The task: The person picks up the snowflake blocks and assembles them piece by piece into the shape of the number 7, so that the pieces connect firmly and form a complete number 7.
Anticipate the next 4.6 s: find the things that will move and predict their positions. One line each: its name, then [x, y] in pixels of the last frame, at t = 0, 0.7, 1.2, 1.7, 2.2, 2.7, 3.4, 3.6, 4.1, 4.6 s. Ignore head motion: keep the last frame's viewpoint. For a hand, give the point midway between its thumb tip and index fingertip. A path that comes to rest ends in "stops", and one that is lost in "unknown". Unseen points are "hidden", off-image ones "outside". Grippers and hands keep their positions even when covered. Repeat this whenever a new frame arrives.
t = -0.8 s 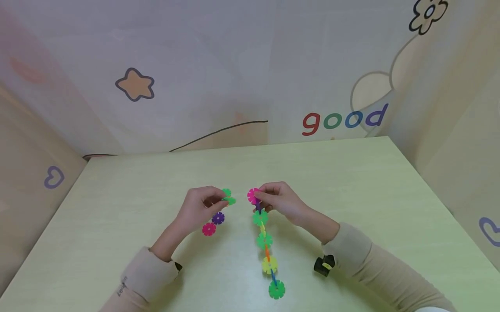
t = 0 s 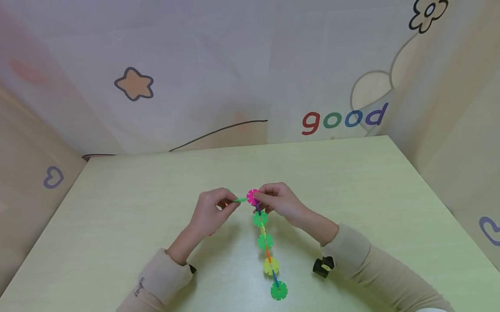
green snowflake block: [241, 200] [243, 203] [244, 200] [243, 201] [246, 200] [246, 201] [246, 202] [248, 201] [249, 200] [251, 198]
left hand: [242, 201] [245, 201] [245, 199] [246, 198] [227, 194] [229, 188] [227, 187] [227, 186] [230, 192] [234, 190]

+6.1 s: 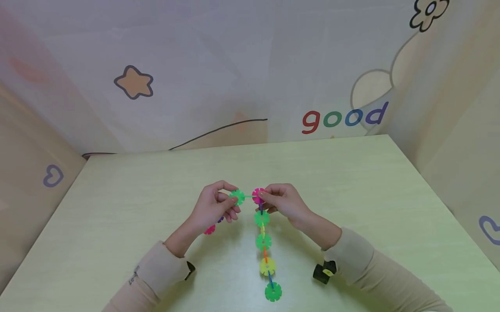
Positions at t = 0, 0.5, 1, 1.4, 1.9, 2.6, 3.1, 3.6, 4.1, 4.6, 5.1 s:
purple snowflake block: [220, 219] [220, 219] [220, 219] [220, 219] [220, 219] [215, 212] [218, 205] [221, 200] [226, 199] [228, 199] [231, 201]
left hand: [242, 194] [244, 193] [235, 193] [224, 202] [225, 211] [221, 207] [223, 201] [226, 199] [231, 200] [234, 200] [236, 200]

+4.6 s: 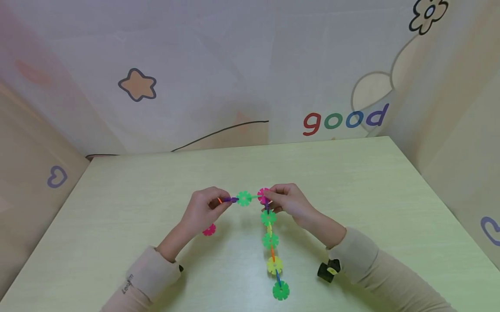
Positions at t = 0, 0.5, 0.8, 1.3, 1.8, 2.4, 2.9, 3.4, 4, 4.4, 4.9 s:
purple snowflake block: [230, 199] [233, 201] [233, 201] [235, 198] [238, 197] stops
left hand: [236, 201] [238, 201] [238, 201] [239, 198] [228, 195] [228, 195] [230, 198] [227, 194] [226, 193] [227, 194] [230, 194]

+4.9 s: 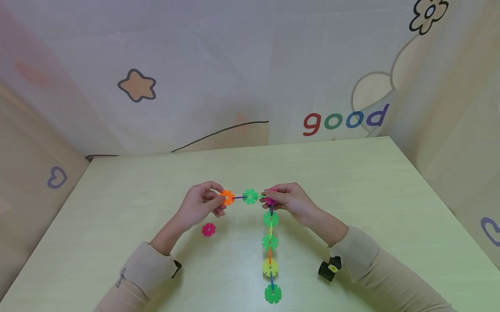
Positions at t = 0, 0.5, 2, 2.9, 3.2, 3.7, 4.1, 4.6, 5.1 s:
pink snowflake block: [209, 230] [209, 230] [209, 230] [209, 229] [206, 230] [213, 220] [216, 206] [219, 199] [223, 199]
left hand: [230, 195] [233, 195] [220, 206] [217, 223] [214, 225] [222, 215] [222, 202] [224, 198] [228, 198]

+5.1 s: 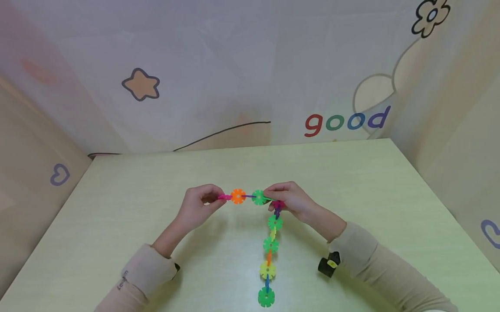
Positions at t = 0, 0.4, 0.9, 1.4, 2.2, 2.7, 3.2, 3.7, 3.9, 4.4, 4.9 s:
multicolored snowflake block chain: [270, 245] [272, 249] [274, 248] [279, 249] [281, 249] [282, 251] [283, 251] [282, 258] [281, 261] [279, 259] [280, 256]
green snowflake block: [259, 198] [262, 201] [260, 200] [261, 202] [262, 202] [263, 204] [262, 204] [264, 210] [265, 210] [263, 212] hidden
purple snowflake block: [248, 196] [251, 199] [250, 200] [251, 202] stops
orange snowflake block: [237, 196] [240, 198] [240, 199] [240, 202] [242, 203] stops
pink snowflake block: [224, 198] [228, 199] [228, 200] [229, 203] [231, 204] stops
left hand: [230, 197] [232, 198] [233, 199] [233, 203] [235, 204] stops
right hand: [263, 193] [260, 196] [257, 201] [258, 203] [259, 205] [259, 206] [259, 207] [255, 205] [253, 207] [245, 207] [243, 207]

